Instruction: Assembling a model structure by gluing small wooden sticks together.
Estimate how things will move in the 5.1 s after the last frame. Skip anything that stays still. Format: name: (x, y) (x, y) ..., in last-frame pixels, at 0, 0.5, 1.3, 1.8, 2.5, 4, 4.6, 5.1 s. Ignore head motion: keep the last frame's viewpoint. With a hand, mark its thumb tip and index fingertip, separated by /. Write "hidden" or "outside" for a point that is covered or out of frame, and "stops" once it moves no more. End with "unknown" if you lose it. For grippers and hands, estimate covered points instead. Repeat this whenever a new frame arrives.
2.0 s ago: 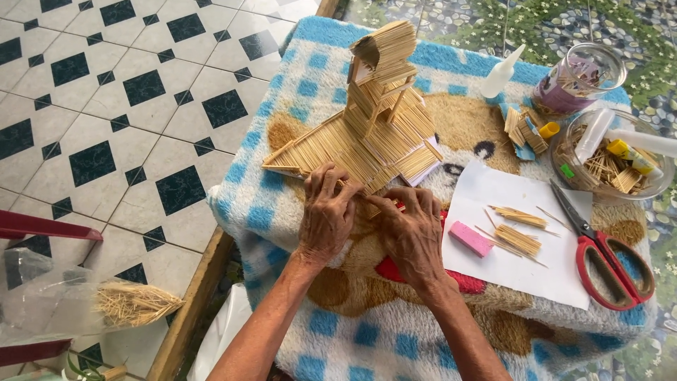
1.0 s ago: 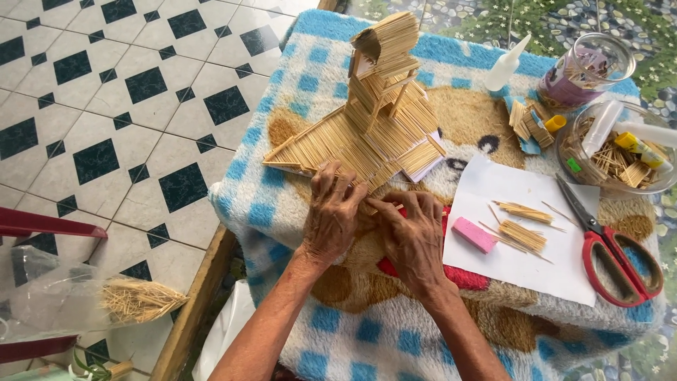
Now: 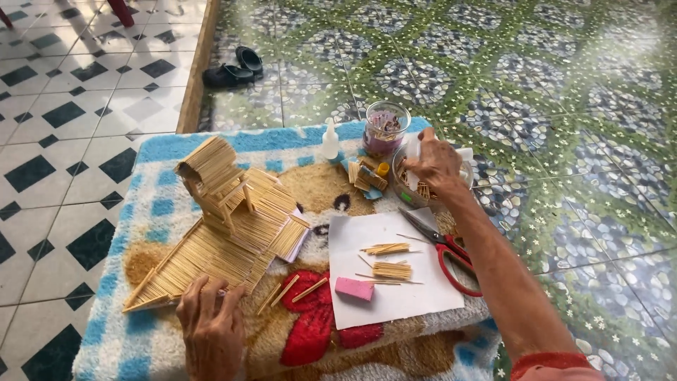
wide translucent white plastic tube: (414, 157) (379, 107) (372, 106) (372, 108) (375, 110) (383, 114) stops
long translucent white plastic tube: (461, 156) (461, 156) (461, 156) (461, 156) (461, 156) (448, 154) (451, 135) (448, 91)
right hand: (403, 162)/(424, 140) (386, 113)/(379, 95) (378, 114)/(372, 96) (377, 116)/(370, 98) (382, 116)/(375, 102) (465, 160)/(463, 147) (470, 142)/(469, 131) (453, 77)/(460, 61)

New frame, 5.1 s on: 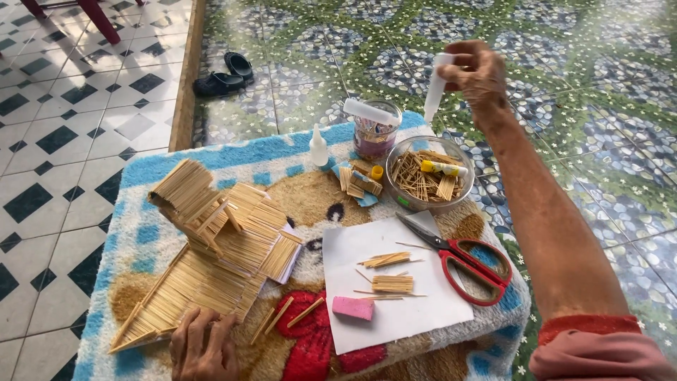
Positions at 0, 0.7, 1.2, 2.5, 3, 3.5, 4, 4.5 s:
long translucent white plastic tube: (437, 85) (367, 92) (361, 97) (361, 116) stops
left hand: (216, 333)/(235, 319) (249, 336)/(241, 317) (251, 337)/(239, 318) (225, 321)/(229, 315) (211, 334)/(221, 326) (213, 337)/(219, 326) (207, 339)/(216, 328) (208, 340)/(217, 327)
right hand: (441, 68)/(447, 50) (357, 86)/(351, 75) (359, 94)/(350, 79) (386, 153)/(382, 136) (263, 320)/(246, 313) (252, 334)/(223, 333) (249, 337)/(220, 332) (244, 336)/(222, 333)

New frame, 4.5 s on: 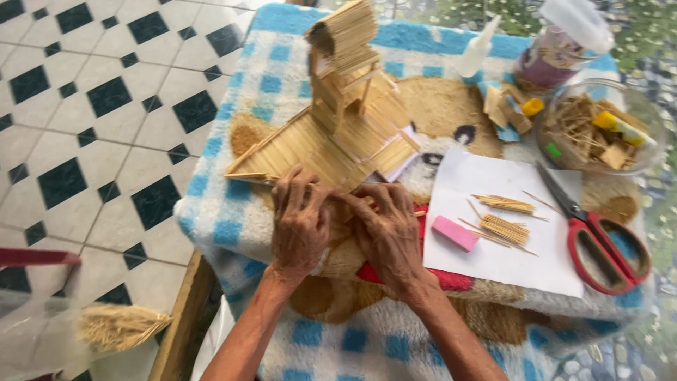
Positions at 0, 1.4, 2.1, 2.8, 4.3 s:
left hand: (318, 202)/(331, 194) (317, 214)/(337, 196) (317, 216)/(337, 197) (319, 215)/(338, 196) (203, 153)/(216, 147)
right hand: (355, 212)/(340, 200) (365, 211)/(347, 198) (363, 208)/(346, 197) (366, 210)/(357, 171) (354, 211)/(348, 199)

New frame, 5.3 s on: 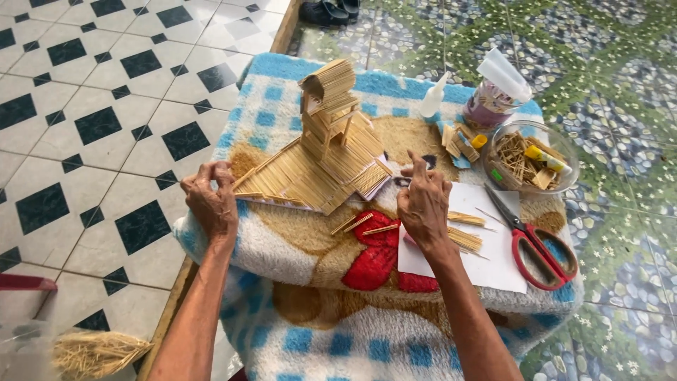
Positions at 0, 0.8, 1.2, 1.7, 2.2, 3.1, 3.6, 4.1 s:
yellow and white glue stick: (547, 160) (547, 160) (547, 160) (547, 160) (547, 160) (547, 160) (537, 143) (384, 176)
right hand: (406, 196)/(407, 154) (401, 166)/(401, 132) (393, 157)/(391, 133) (361, 223)/(359, 217) (361, 221)/(360, 218) (564, 143)/(564, 142) (561, 157)/(561, 139) (384, 178)/(393, 163)

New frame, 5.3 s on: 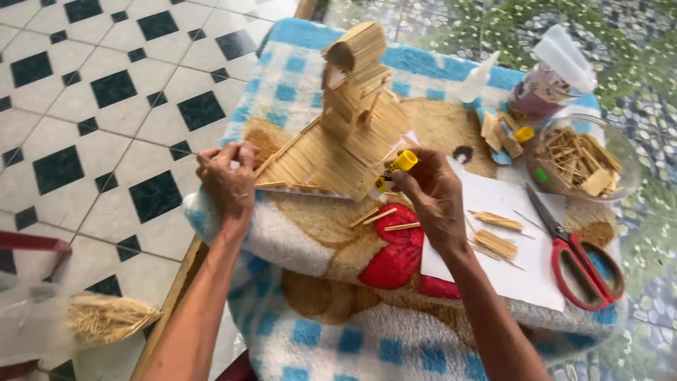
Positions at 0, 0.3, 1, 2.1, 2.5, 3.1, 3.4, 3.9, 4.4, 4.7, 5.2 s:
yellow and white glue stick: (396, 170) (367, 175) (358, 179) (358, 180) (362, 178) (365, 176) (376, 170) (387, 183) (361, 189) (355, 190) (355, 189)
left hand: (244, 147)/(253, 153) (245, 145)/(253, 155) (244, 143)/(252, 154) (272, 160)/(263, 163) (356, 224)/(355, 208) (356, 221)/(354, 206) (355, 222)/(351, 208) (355, 223)/(354, 206) (355, 223)/(351, 209) stops
right hand: (392, 175)/(403, 151) (364, 178)/(376, 158) (358, 182)/(366, 163) (359, 182)/(366, 163) (361, 180)/(369, 160) (363, 175)/(375, 157) (382, 163)/(392, 151) (397, 174)/(401, 161) (354, 184)/(357, 164) (350, 185)/(353, 167) (354, 181)/(357, 165)

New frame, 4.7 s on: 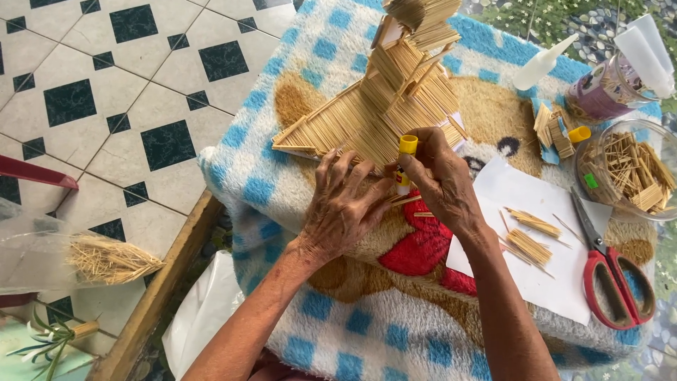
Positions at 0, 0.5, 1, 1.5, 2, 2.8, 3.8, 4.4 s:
yellow and white glue stick: (405, 163) (404, 162) (448, 168) (501, 191) (494, 190) hidden (498, 193) (498, 193)
right hand: (396, 157)/(401, 138) (401, 154)/(404, 137) (457, 156)/(451, 142) (483, 195)/(492, 174) (479, 191)/(483, 181) (447, 182)/(455, 181) (410, 180)/(411, 175) (413, 179)/(412, 175)

